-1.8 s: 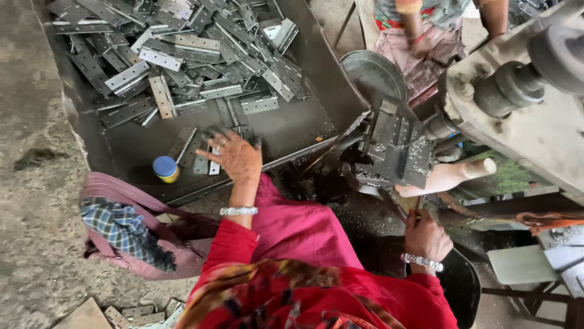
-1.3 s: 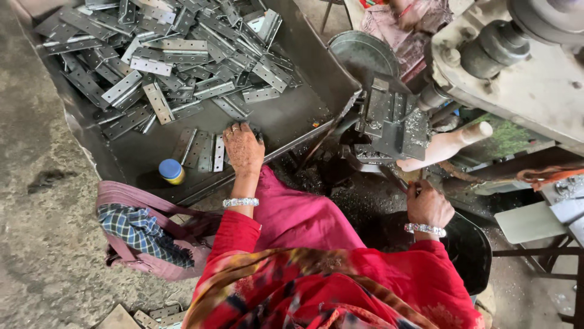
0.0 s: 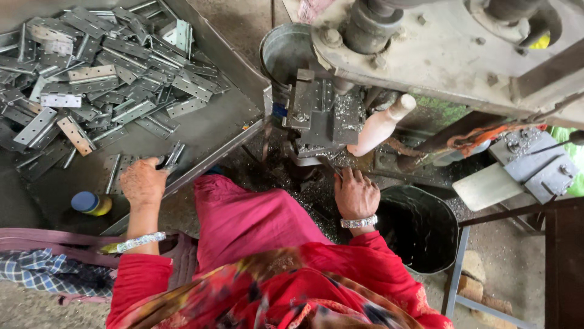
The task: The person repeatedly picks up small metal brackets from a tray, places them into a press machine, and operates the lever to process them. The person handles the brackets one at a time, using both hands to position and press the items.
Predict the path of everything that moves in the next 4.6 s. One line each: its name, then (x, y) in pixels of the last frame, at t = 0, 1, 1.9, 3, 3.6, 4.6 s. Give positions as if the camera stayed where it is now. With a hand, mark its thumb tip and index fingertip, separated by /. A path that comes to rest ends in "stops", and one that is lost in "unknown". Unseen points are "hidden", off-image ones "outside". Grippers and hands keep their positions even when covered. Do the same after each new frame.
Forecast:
bent metal press lever: (328, 166) (336, 165) (331, 163) (327, 166) (326, 172) (328, 183)
steel hinge bracket: (172, 157) (176, 140) (199, 144) (307, 113) (309, 108) (315, 109)
left hand: (167, 170)/(158, 163) (161, 142)/(161, 138) (203, 168)/(206, 142) (295, 132)/(310, 117) (320, 136)/(311, 124) (317, 129)/(319, 112)
right hand: (337, 175)/(345, 176) (338, 176)/(346, 173) (333, 176)/(342, 172) (327, 181)/(339, 173) (323, 188)/(336, 172) (326, 200)/(338, 200)

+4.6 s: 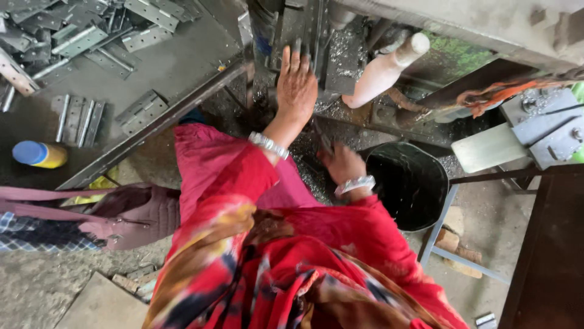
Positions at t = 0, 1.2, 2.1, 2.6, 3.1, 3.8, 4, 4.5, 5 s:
bent metal press lever: (320, 135) (321, 125) (336, 117) (324, 121) (322, 127) (323, 133) (319, 139) (324, 135) (338, 122)
steel hinge bracket: (306, 44) (307, 4) (309, 52) (309, 44) (307, 36) (311, 33) (310, 26) (318, 17) hidden
left hand: (308, 70)/(311, 48) (312, 36)/(308, 26) (312, 72)/(312, 48) (310, 68)/(304, 57) (307, 66)/(305, 62) (305, 60)/(303, 62) (315, 56)/(311, 45) (323, 48)/(320, 27) (140, 127)/(116, 123)
right hand: (317, 155)/(330, 155) (318, 150)/(332, 140) (340, 117)/(347, 112) (325, 136)/(336, 129) (317, 153)/(333, 154) (318, 151)/(332, 154) (317, 152)/(329, 151) (320, 150)/(332, 146) (333, 126)/(348, 111)

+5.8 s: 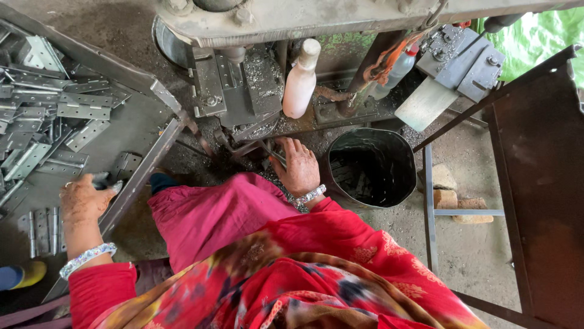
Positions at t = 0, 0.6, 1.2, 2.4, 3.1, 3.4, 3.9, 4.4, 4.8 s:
bent metal press lever: (268, 151) (262, 157) (258, 161) (265, 155) (270, 169) (270, 162) (272, 171) (257, 153) (256, 154)
steel hinge bracket: (122, 171) (117, 163) (106, 171) (210, 92) (211, 90) (210, 84) (209, 78) (222, 141) (227, 106)
left hand: (115, 190)/(94, 180) (123, 173)/(97, 161) (116, 175)/(105, 174) (235, 111)/(225, 104) (233, 104)/(228, 95) (228, 103)/(224, 93) (227, 87)/(220, 75) (232, 135)/(235, 130) (243, 108)/(235, 94)
right hand: (272, 159)/(279, 140) (269, 164)/(273, 148) (268, 166)/(276, 151) (270, 166)/(277, 152) (273, 179)/(286, 174) (273, 180)/(285, 174) (274, 181)/(287, 176) (269, 152)/(273, 139) (267, 152)/(271, 141)

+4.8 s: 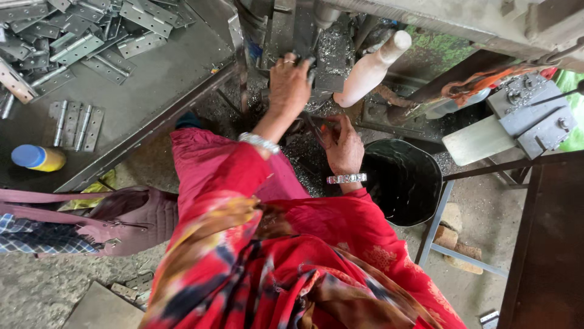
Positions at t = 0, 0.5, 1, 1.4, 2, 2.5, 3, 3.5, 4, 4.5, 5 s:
bent metal press lever: (312, 126) (315, 133) (314, 137) (313, 135) (311, 149) (314, 143) (328, 137) (314, 132) (315, 137) stops
steel hinge bracket: (306, 69) (294, 59) (297, 59) (293, 51) (294, 49) (284, 44) hidden hidden hidden hidden hidden
steel hinge bracket: (61, 123) (61, 123) (61, 123) (61, 123) (61, 123) (61, 123) (61, 123) (129, 104) (132, 107) (114, 106) (142, 108)
left hand: (313, 77)/(310, 60) (298, 76)/(292, 67) (298, 82)/(295, 78) (300, 76)/(297, 72) (301, 70)/(299, 56) (296, 76)/(295, 66) (123, 113)/(87, 117) (136, 120)/(106, 115) (121, 113)/(111, 120) (113, 109)/(102, 105) (138, 110)/(115, 111)
right hand: (324, 128)/(332, 119) (316, 145)/(328, 138) (311, 158)/(322, 160) (312, 158)/(323, 162) (310, 159)/(321, 160) (312, 164)/(324, 154) (327, 138)/(341, 128) (312, 138)/(322, 132) (312, 143)/(321, 135) stops

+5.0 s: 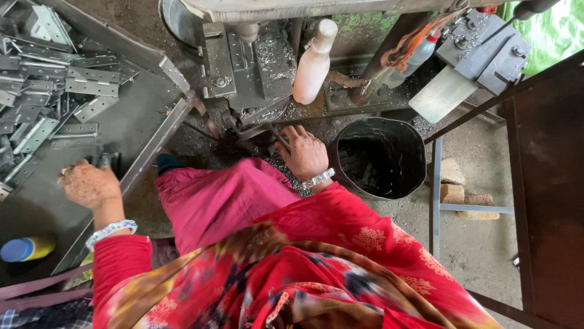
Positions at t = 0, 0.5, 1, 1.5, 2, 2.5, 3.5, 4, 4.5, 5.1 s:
bent metal press lever: (277, 136) (277, 133) (266, 140) (272, 140) (277, 145) (281, 151) (290, 143) (279, 131) (278, 128) (278, 141)
steel hinge bracket: (99, 160) (84, 158) (209, 92) (214, 86) (214, 82) (217, 76) (229, 37) (243, 86) (237, 81) (223, 79)
left hand: (108, 161)/(86, 168) (81, 172)/(76, 167) (234, 106)/(236, 90) (246, 98)/(239, 89) (246, 101)/(237, 92) (250, 89)/(242, 76) (246, 50)/(242, 40) (253, 104)/(245, 92) (249, 99)/(238, 84) (248, 86)/(237, 76)
right hand: (279, 144)/(286, 133) (277, 142)/(284, 132) (272, 149)/(278, 140) (272, 154)/(284, 139) (278, 166)/(289, 154) (284, 162)/(295, 160) (287, 158)/(299, 145) (282, 130)/(289, 108) (281, 133)/(289, 114) (283, 156)/(297, 141)

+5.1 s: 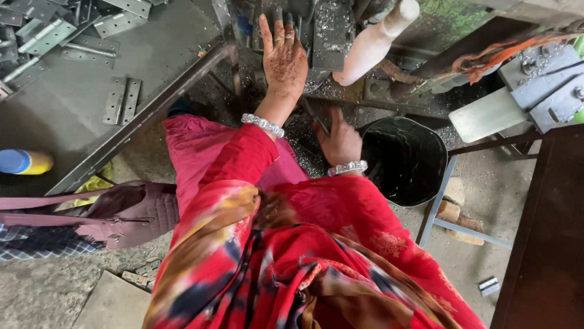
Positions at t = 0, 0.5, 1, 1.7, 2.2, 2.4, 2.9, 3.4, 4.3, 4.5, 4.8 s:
bent metal press lever: (312, 113) (310, 127) (310, 127) (325, 111) (332, 99) (337, 98) (311, 106) (311, 113) (315, 123) (313, 129) (310, 132)
steel hinge bracket: (292, 26) (290, 21) (293, 13) (231, 48) hidden hidden hidden hidden hidden hidden hidden
steel hinge bracket: (121, 101) (121, 101) (121, 101) (121, 101) (143, 82) (150, 79) (281, 47) (294, 30) (295, 34) (294, 26) (292, 22)
left hand: (299, 45)/(290, 30) (297, 52)/(291, 47) (300, 38)/(295, 23) (229, 69)/(219, 53) (152, 87)/(120, 82) (155, 90)/(135, 83) (270, 48)/(272, 46) (299, 50)/(291, 36) (299, 59)/(294, 43) (297, 57)/(293, 49) (297, 46)/(292, 28)
right hand: (314, 129)/(331, 118) (311, 137)/(325, 133) (310, 139)/(323, 137) (327, 122)/(342, 104) (329, 101)/(339, 90) (333, 101)/(341, 92) (318, 107)/(327, 98) (314, 133)/(327, 126) (311, 141)/(322, 142) stops

